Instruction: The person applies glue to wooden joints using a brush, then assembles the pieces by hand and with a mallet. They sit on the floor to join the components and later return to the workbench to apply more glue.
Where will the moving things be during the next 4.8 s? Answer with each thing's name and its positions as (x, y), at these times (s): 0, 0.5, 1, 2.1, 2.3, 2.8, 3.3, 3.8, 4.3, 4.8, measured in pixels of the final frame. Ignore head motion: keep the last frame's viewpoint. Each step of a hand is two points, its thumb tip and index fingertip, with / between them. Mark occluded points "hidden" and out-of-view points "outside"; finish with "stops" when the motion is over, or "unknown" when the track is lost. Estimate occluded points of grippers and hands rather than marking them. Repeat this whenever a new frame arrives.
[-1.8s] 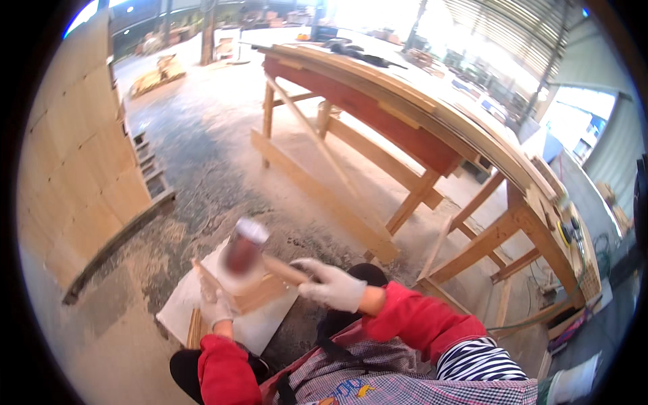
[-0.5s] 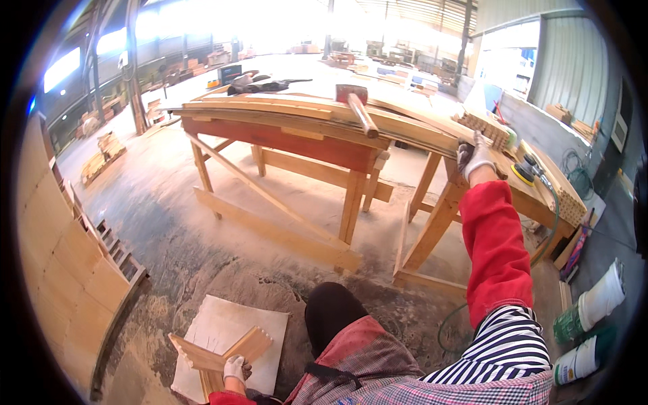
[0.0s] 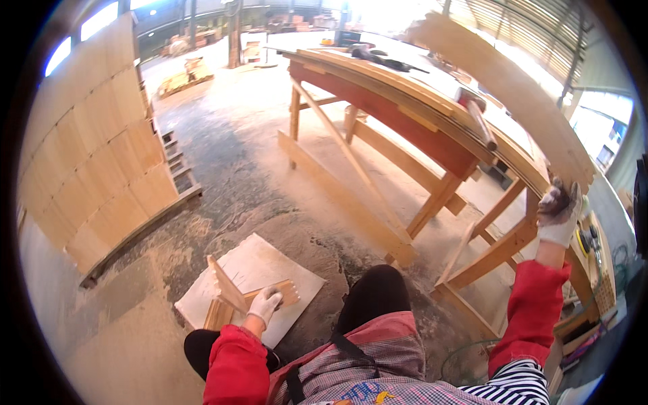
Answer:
wooden-handled mallet with reddish head: (477, 114) (477, 114) (477, 114) (477, 114) (477, 114) (477, 114) (477, 114) (477, 114) (470, 119) (344, 215)
short dovetailed wooden board: (271, 297) (255, 288) stops
long dovetailed wooden board: (511, 91) (253, 241) (327, 269) (308, 264) (306, 264) (301, 261) (302, 255) (294, 253) (304, 249) (306, 248)
left hand: (278, 294)/(278, 289) (214, 243)/(219, 235) (305, 281)/(305, 273) (265, 254)/(269, 253) (266, 254)/(271, 254) (269, 256)/(272, 254) (317, 268)/(289, 248) (306, 263)/(286, 245) (309, 253)/(293, 237) (309, 253)/(292, 241)
right hand: (572, 184)/(558, 180) (332, 293)/(322, 294) (324, 289)/(318, 268) (321, 270)/(326, 259) (318, 268)/(323, 259) (310, 267)/(314, 259) (298, 271)/(300, 265) (423, 161)/(414, 162) (476, 167)/(468, 160) (370, 255)/(366, 239)

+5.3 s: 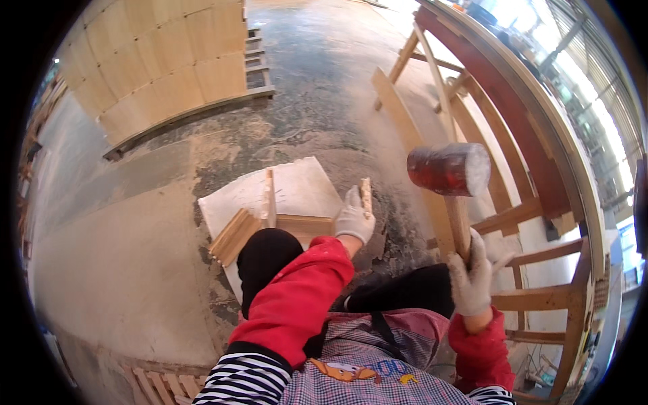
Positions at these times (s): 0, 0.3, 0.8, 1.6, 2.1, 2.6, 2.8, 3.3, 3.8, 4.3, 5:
wooden-handled mallet with reddish head: (456, 202) (413, 213) (422, 173) (393, 199) (420, 208) (397, 221) (428, 200) (413, 197) (402, 186) (397, 189) (385, 226)
long dovetailed wooden board: (366, 199) (364, 202) (360, 200) (359, 205) (360, 199) (358, 189) (356, 198) (357, 201) (350, 196) (345, 195) (345, 182)
left hand: (367, 210)/(355, 184) (369, 216)/(355, 190) (363, 214)/(348, 192) (365, 220)/(349, 199) (363, 216)/(347, 197) (364, 214)/(351, 192) (362, 213)/(350, 193) (359, 213)/(349, 196) (354, 211)/(344, 197) (350, 208)/(340, 197) (345, 211)/(337, 206)
right hand: (452, 257)/(460, 230) (431, 255)/(439, 230) (429, 223)/(435, 203) (415, 244)/(420, 221) (422, 258)/(429, 235) (410, 264)/(417, 244) (426, 254)/(434, 231) (415, 242)/(422, 224) (409, 226)/(415, 212) (412, 229)/(419, 210) (401, 265)/(407, 243)

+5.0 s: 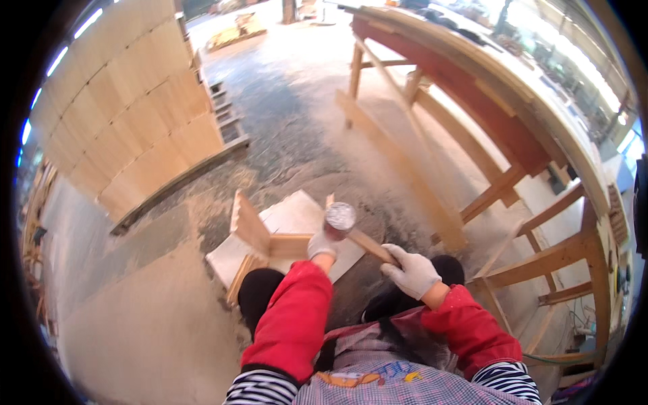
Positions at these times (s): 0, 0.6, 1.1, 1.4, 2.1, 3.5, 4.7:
wooden-handled mallet with reddish head: (357, 237) (573, 128) hidden hidden hidden hidden hidden
long dovetailed wooden board: (249, 225) (249, 225) (249, 225) (249, 225) (249, 225) (248, 215) (232, 226)
long dovetailed wooden board: (329, 206) (323, 212) (328, 225) (328, 225) (328, 225) (334, 222) (382, 228)
left hand: (335, 232)/(327, 230) (328, 224)/(315, 204) (216, 267)/(206, 260) (263, 297)/(247, 288) (267, 289)/(249, 275) (258, 231)/(246, 222) (232, 236)/(226, 232)
right hand: (388, 268)/(389, 247) (584, 138)/(573, 131) (478, 189)/(465, 185) (436, 191)/(427, 191) (413, 184)/(405, 187) (336, 234)/(345, 224) (419, 221)/(420, 220)

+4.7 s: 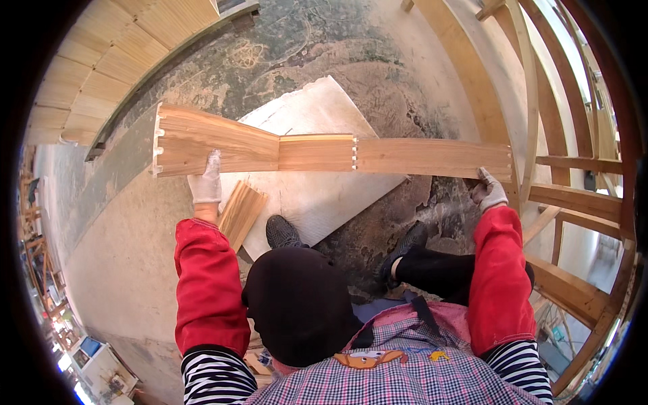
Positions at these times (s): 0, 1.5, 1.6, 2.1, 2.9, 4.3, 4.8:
long dovetailed wooden board: (215, 144) (218, 150) (214, 156) (216, 119) (264, 262) (321, 156) (319, 84)
short dovetailed wooden board: (317, 153) (318, 138) (311, 142) (336, 110) (529, 190) (529, 248) (523, 245)
long dovetailed wooden board: (433, 159) (533, 162) (552, 160) hidden hidden hidden hidden
left hand: (217, 153)/(209, 146) (204, 157)/(210, 157) (204, 156)/(209, 155) (205, 120)/(207, 117) (192, 325)/(180, 236) (148, 279)/(165, 237) (126, 256)/(150, 186)
right hand: (480, 169)/(479, 165) (561, 174)/(557, 164) (578, 182)/(573, 169) unknown

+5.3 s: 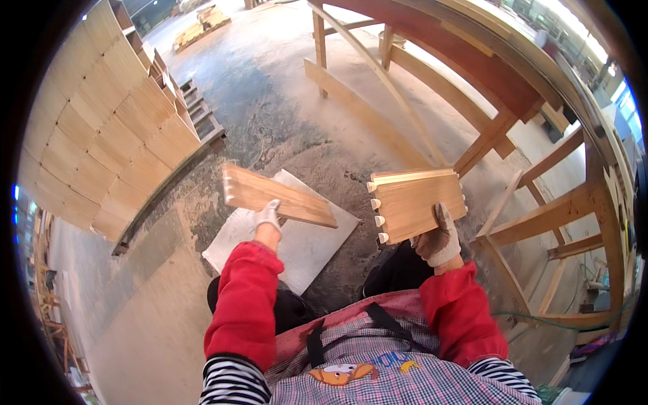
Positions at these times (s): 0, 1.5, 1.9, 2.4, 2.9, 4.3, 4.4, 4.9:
long dovetailed wooden board: (278, 199) (341, 211) (341, 211) (341, 211) (341, 211) hidden hidden hidden
short dovetailed wooden board: (417, 205) (377, 199) (342, 195) (352, 196) (477, 160) hidden hidden hidden
short dovetailed wooden board: (244, 275) (244, 275) (245, 276) (255, 238) hidden hidden hidden hidden
left hand: (277, 198)/(272, 197) (255, 296)/(236, 280) (257, 303)/(234, 281) (262, 276)/(241, 247) (213, 238)/(206, 197) unknown
right hand: (441, 207)/(426, 200) (385, 194)/(384, 194) (347, 181)/(353, 193) (354, 200)/(354, 210) (491, 162)/(486, 174) unknown

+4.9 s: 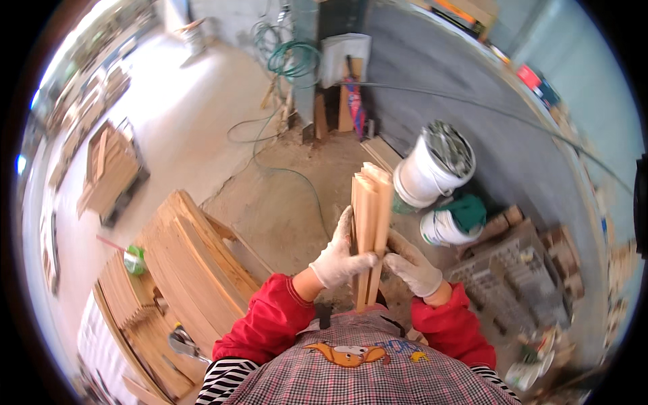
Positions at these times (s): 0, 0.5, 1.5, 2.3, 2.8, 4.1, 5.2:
short dovetailed wooden board: (379, 228) (347, 166) (283, 197) (293, 201) stops
short dovetailed wooden board: (362, 231) (339, 177) (278, 204) (294, 213) stops
thin red glue brush: (113, 246) (113, 246) (113, 246) (182, 193) (181, 186) (197, 182) (211, 180)
left hand: (374, 258)/(357, 209) (358, 211)/(311, 179) (305, 203)/(268, 216) (316, 193)/(287, 209) (316, 193)/(291, 212) stops
right hand: (385, 261)/(377, 232) (353, 192)/(340, 184) (300, 160)/(295, 165) (208, 200)/(213, 200) (206, 186)/(210, 191) (221, 165)/(223, 171) (244, 177)/(245, 181)

